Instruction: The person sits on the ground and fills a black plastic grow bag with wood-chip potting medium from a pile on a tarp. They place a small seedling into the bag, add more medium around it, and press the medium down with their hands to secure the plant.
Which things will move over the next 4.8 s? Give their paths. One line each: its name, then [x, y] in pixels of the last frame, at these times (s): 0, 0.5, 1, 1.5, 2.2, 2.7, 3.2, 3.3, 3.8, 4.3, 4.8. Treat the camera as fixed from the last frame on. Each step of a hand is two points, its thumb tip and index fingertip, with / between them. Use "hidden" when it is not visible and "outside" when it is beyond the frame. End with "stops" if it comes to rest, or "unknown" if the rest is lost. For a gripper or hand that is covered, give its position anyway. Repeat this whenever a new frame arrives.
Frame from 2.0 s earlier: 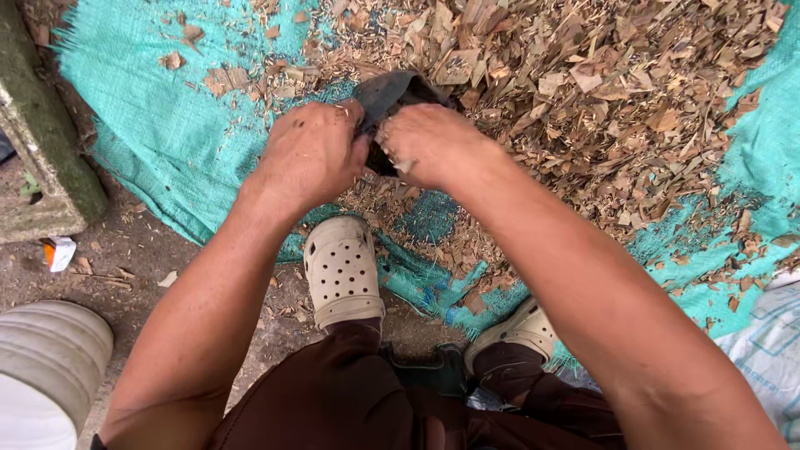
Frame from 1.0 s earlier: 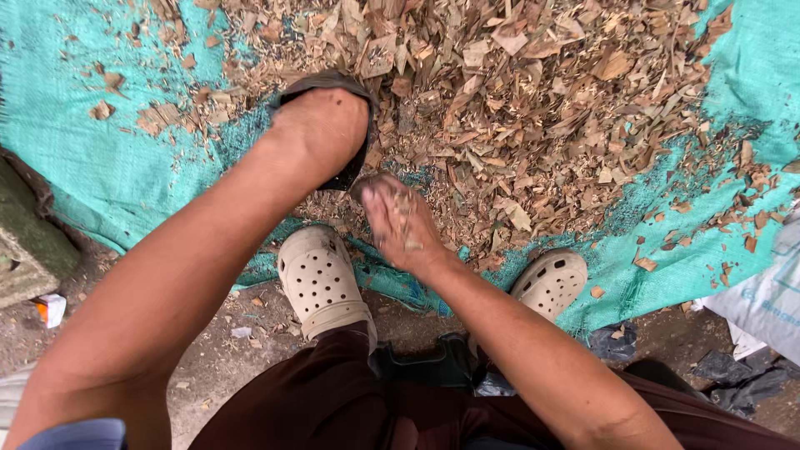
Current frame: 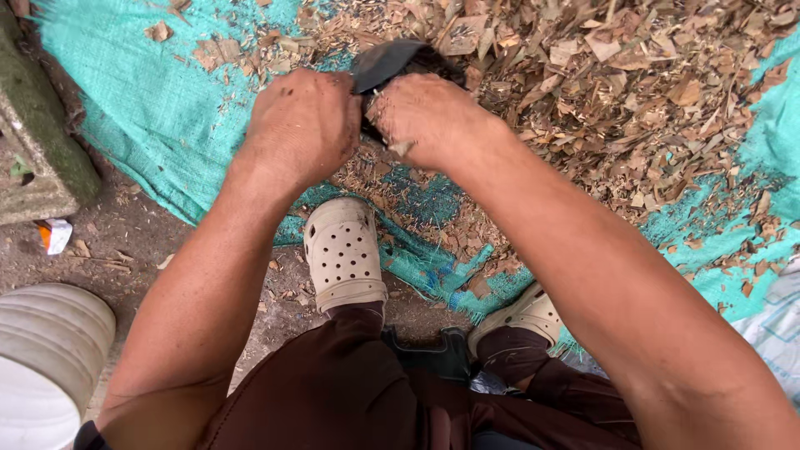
black plastic grow bag of wood chips: [405, 77] [400, 70] [390, 70] [406, 92] [373, 124] [398, 125] [400, 126] [400, 126] [393, 122] [403, 94] [390, 99]
left hand: [351, 101]/[338, 104] [359, 70]/[336, 82] [349, 85]/[327, 89] [384, 130]/[387, 119] [347, 144]/[341, 140] [401, 147]/[390, 147] [382, 116]/[357, 70] [369, 105]/[352, 64] [351, 112]/[312, 96] [361, 101]/[351, 101] [369, 87]/[349, 82]
right hand: [409, 128]/[408, 130] [402, 117]/[404, 116] [397, 120]/[388, 113] [435, 137]/[436, 148] [370, 193]/[381, 208] [424, 214]/[420, 182] [502, 162]/[495, 139] [509, 165]/[500, 141] [460, 126]/[445, 94] [408, 149]/[407, 147] [397, 125]/[391, 125]

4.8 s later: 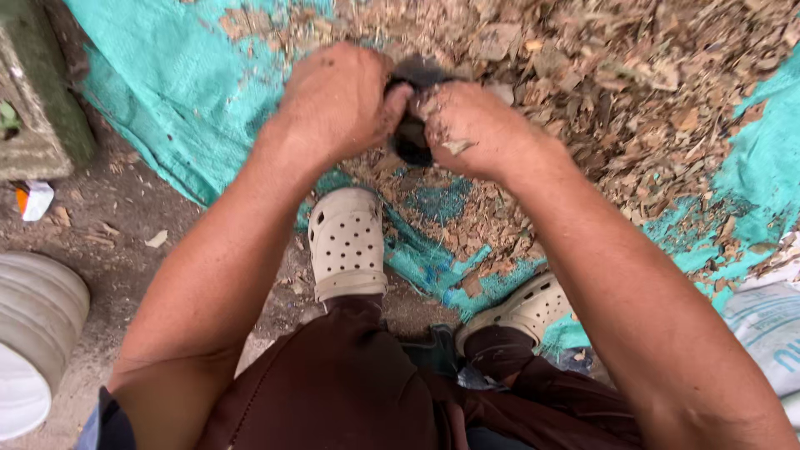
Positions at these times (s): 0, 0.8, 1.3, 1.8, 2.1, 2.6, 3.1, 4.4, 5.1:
black plastic grow bag of wood chips: [418, 106] [408, 110] [379, 123] [410, 129] [411, 136] [400, 135] [549, 283] stops
left hand: [401, 92]/[379, 85] [402, 147]/[397, 146] [349, 132]/[339, 125] [411, 135]/[405, 129] [404, 143]/[400, 138] [405, 178]/[388, 169] [596, 202]/[602, 144] [693, 146]/[712, 86] [694, 143]/[714, 84]
right hand: [421, 132]/[413, 130] [417, 174]/[416, 187] [395, 186]/[390, 195] [420, 177]/[419, 181] [411, 200]/[410, 196] [417, 221]/[413, 215] [739, 337]/[747, 314] unknown

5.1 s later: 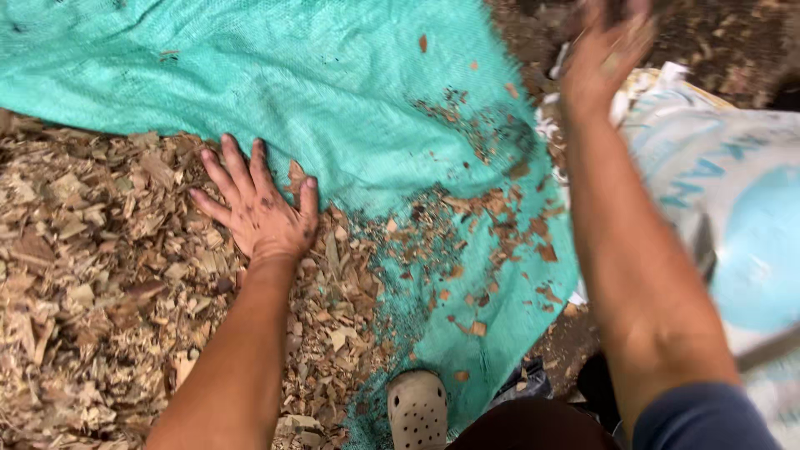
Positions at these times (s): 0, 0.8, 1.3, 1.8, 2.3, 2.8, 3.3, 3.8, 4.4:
left hand: [309, 183]/[253, 143] outside unknown

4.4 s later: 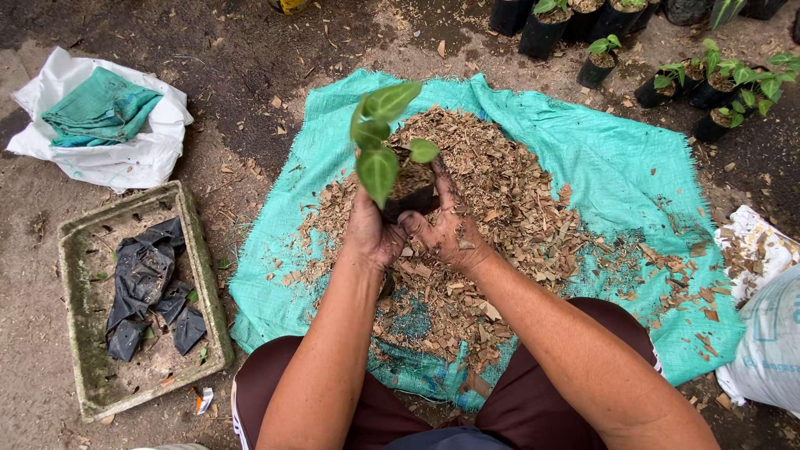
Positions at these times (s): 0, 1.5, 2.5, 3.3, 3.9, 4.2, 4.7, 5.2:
seedling with heart-shaped leaves in a black bag: [404, 185] [415, 183] [409, 183] [285, 153] [346, 184] [368, 203] [364, 268] [367, 279]
left hand: [369, 167]/[405, 170] [384, 182]/[392, 172] [373, 178]/[385, 172] [247, 167]/[267, 163] [288, 179]/[322, 168] [320, 189]/[337, 182] [330, 253]/[331, 256] [329, 270]/[324, 279]
right hand: [404, 213]/[430, 157] [436, 182]/[439, 163] [440, 175]/[438, 166] [223, 297]/[225, 281] [385, 207]/[388, 163] [398, 211]/[392, 191] [386, 259]/[387, 269] [387, 274]/[390, 274]

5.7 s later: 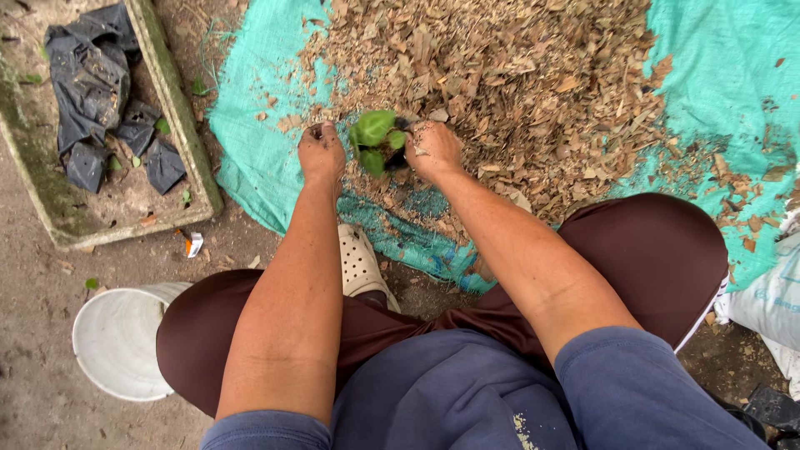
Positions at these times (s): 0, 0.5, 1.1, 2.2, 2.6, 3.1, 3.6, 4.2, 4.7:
seedling with heart-shaped leaves in a black bag: [381, 145] [442, 80] [533, 54] [497, 3] [502, 2] outside outside outside outside
left hand: [328, 117]/[325, 124] [399, 52]/[441, 55] outside/[561, 20] [541, 62]/outside [553, 70]/outside [555, 67]/outside [553, 49]/outside [555, 44]/outside [528, 48]/outside
right hand: [411, 140]/[414, 146] [475, 92]/[473, 92] [538, 123]/[611, 54] [569, 56]/outside [540, 44]/[553, 24] [561, 30]/[566, 20] [546, 27]/[550, 15] [566, 23]/[569, 6] [550, 26]/[549, 8]

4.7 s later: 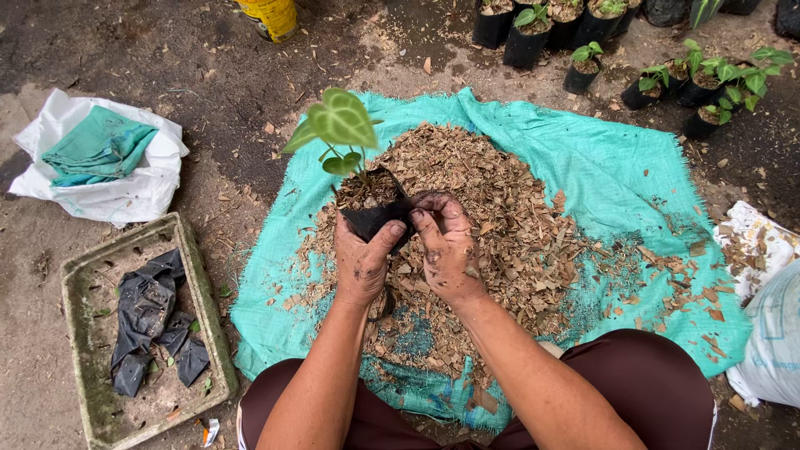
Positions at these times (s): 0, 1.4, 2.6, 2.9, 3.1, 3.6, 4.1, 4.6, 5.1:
seedling with heart-shaped leaves in a black bag: [374, 206] [357, 217] [361, 216] [357, 207] [357, 204] [372, 208] [363, 201] [361, 203] [371, 192]
left hand: [402, 227]/[371, 194] [370, 234]/[351, 195] [367, 227]/[334, 179] [369, 218]/[323, 182] [366, 215]/[324, 183] [378, 213]/[339, 186] [365, 213]/[327, 173] [378, 209]/[336, 173] [392, 206]/[345, 173]
right hand: [415, 213]/[413, 204] [404, 228]/[402, 216] [406, 226]/[396, 222] [407, 222]/[399, 215] [392, 230]/[385, 218] [401, 225]/[395, 211] [407, 223]/[409, 214] [409, 217]/[396, 206] [417, 210]/[421, 202]

